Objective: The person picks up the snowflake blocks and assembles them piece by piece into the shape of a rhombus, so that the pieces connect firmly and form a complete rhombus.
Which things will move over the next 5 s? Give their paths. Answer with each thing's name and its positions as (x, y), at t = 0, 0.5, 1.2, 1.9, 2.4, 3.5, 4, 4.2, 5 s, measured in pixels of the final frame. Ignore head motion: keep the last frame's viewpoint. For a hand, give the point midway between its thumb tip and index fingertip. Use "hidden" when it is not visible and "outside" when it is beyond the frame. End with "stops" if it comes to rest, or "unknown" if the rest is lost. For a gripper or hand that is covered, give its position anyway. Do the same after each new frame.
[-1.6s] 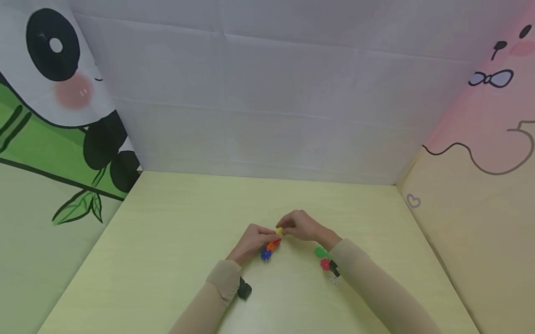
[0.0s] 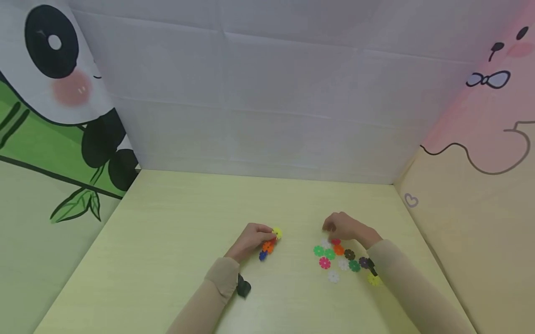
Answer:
pink snowflake block: (336, 242) (334, 238) (335, 238) (315, 227) (297, 230) (286, 232) stops
right hand: (318, 234) (325, 238) (327, 235) (309, 227) (291, 230) (280, 233) stops

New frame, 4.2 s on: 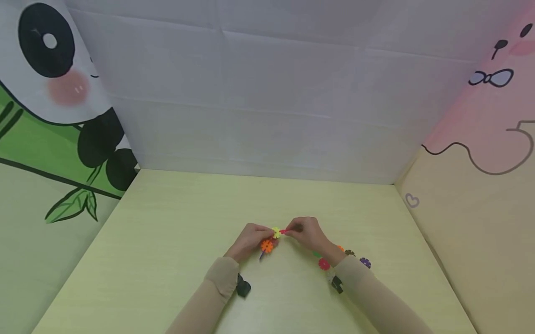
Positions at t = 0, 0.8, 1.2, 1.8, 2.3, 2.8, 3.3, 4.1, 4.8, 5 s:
right hand: (277, 232) (275, 232) (276, 230) (277, 230) (275, 229) (271, 229) (271, 228) (287, 225) (289, 225) (293, 225)

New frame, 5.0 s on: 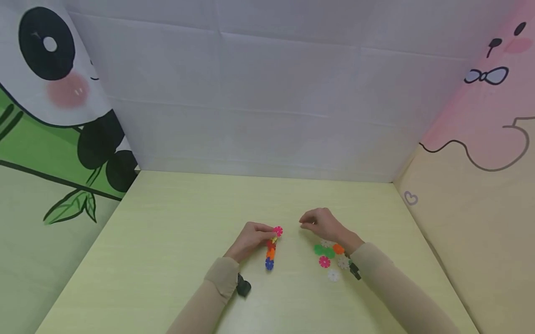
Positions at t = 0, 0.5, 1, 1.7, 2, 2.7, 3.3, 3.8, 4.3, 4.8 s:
white snowflake block: (326, 244) (326, 244) (325, 242) (326, 241) (326, 240) (315, 232) (291, 229) (285, 229) stops
right hand: (293, 224) (313, 238) (317, 241) (318, 242) (318, 240) (307, 231) (284, 227) (278, 226) stops

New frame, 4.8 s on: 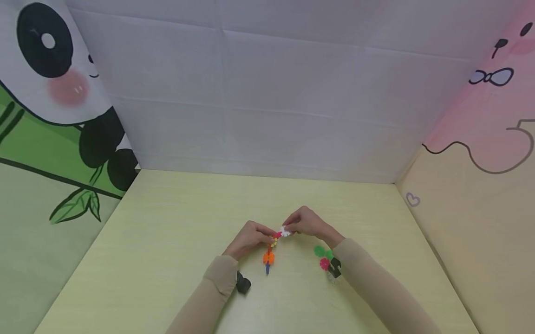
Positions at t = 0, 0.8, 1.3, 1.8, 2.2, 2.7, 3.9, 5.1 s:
right hand: (277, 227) (276, 229) (274, 228) (273, 227) (272, 226) (285, 225) (307, 247) (308, 241)

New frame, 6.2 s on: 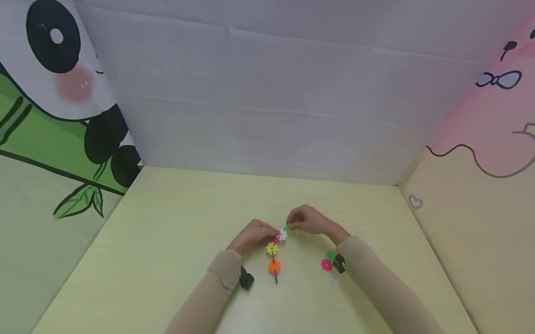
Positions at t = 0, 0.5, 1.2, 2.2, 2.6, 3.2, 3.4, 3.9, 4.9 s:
right hand: (281, 226) (280, 227) (279, 227) (278, 228) (277, 227) (277, 225) (278, 224) (293, 221) (345, 246)

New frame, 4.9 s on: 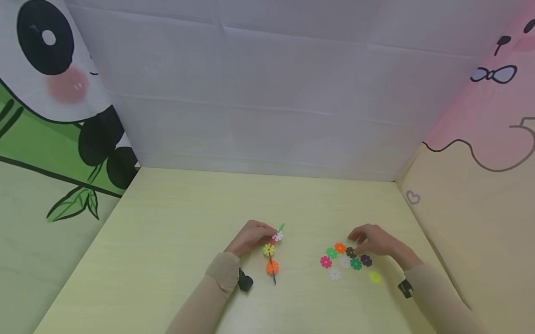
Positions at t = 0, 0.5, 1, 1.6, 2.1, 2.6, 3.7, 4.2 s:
purple snowflake block: (366, 261) (366, 259) (365, 249) (326, 223) (299, 219) (292, 221) (286, 223) (286, 223)
right hand: (343, 245) (356, 258) (356, 247) (319, 220) (292, 215) (285, 216) (279, 219) (280, 218)

